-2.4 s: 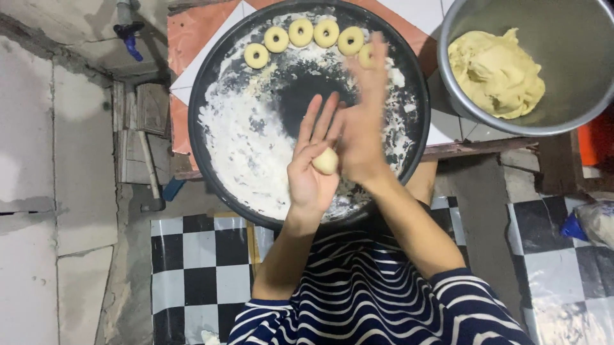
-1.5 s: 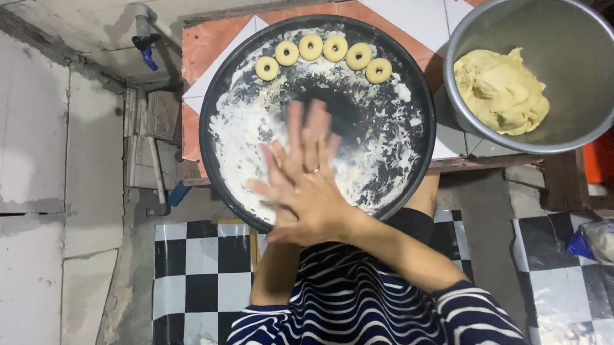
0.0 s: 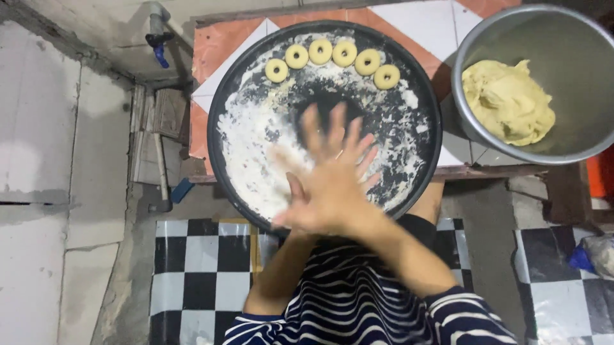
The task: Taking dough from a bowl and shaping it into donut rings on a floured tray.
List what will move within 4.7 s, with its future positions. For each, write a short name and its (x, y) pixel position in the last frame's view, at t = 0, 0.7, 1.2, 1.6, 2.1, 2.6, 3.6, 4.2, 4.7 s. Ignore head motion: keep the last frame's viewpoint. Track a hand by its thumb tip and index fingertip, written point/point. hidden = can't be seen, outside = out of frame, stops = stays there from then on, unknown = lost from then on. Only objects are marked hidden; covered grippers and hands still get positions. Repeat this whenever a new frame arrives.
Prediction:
small piece of pale dough: hidden hidden (316, 199) (304, 200) (311, 189) (318, 178) hidden (317, 153) (322, 152)
left hand: (265, 176)/(308, 127) (280, 211)/(279, 151) (255, 176)/(290, 129) (234, 180)/(268, 128) (265, 190)/(282, 139) (255, 138)/(285, 100) (288, 173)/(277, 153) (267, 122)/(308, 90) (289, 120)/(330, 79)
right hand: (268, 230)/(271, 155) (282, 195)/(295, 127) (280, 202)/(297, 127) (278, 227)/(279, 155) (279, 214)/(282, 149) (296, 171)/(294, 130) (295, 124)/(284, 104) (333, 115)/(316, 80) (317, 110)/(323, 49)

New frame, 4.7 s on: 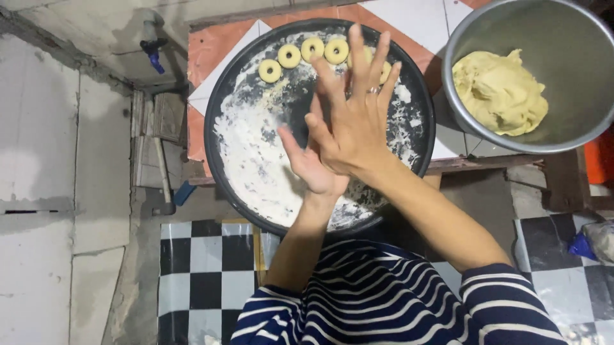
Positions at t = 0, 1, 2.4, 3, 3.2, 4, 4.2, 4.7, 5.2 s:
small piece of pale dough: (316, 154) (327, 154) hidden (306, 165) (306, 164) (321, 158) (318, 159) (319, 164) (315, 167)
left hand: (282, 124)/(320, 81) (259, 115)/(312, 74) (308, 118)/(292, 112) (248, 122)/(314, 88) (249, 117)/(319, 89) (352, 163)/(333, 135) (349, 163)/(331, 137) (351, 172)/(329, 141) (353, 166)/(328, 145)
right hand: (309, 114)/(312, 54) (325, 158)/(324, 141) (271, 131)/(316, 65) (305, 179)/(307, 142) (307, 172)/(314, 148) (316, 173)/(318, 131) (313, 167)/(315, 129) (314, 175)/(315, 128) (311, 176)/(306, 130)

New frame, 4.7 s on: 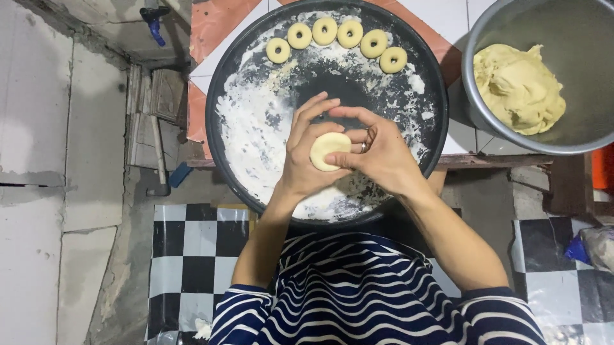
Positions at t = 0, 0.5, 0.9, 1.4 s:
left hand: (363, 161)/(343, 126) (365, 155)/(342, 130) (357, 141)/(330, 125) (357, 143)/(334, 121)
right hand: (325, 161)/(328, 112) (321, 163)/(318, 114) (320, 145)/(325, 110) (319, 163)/(322, 110)

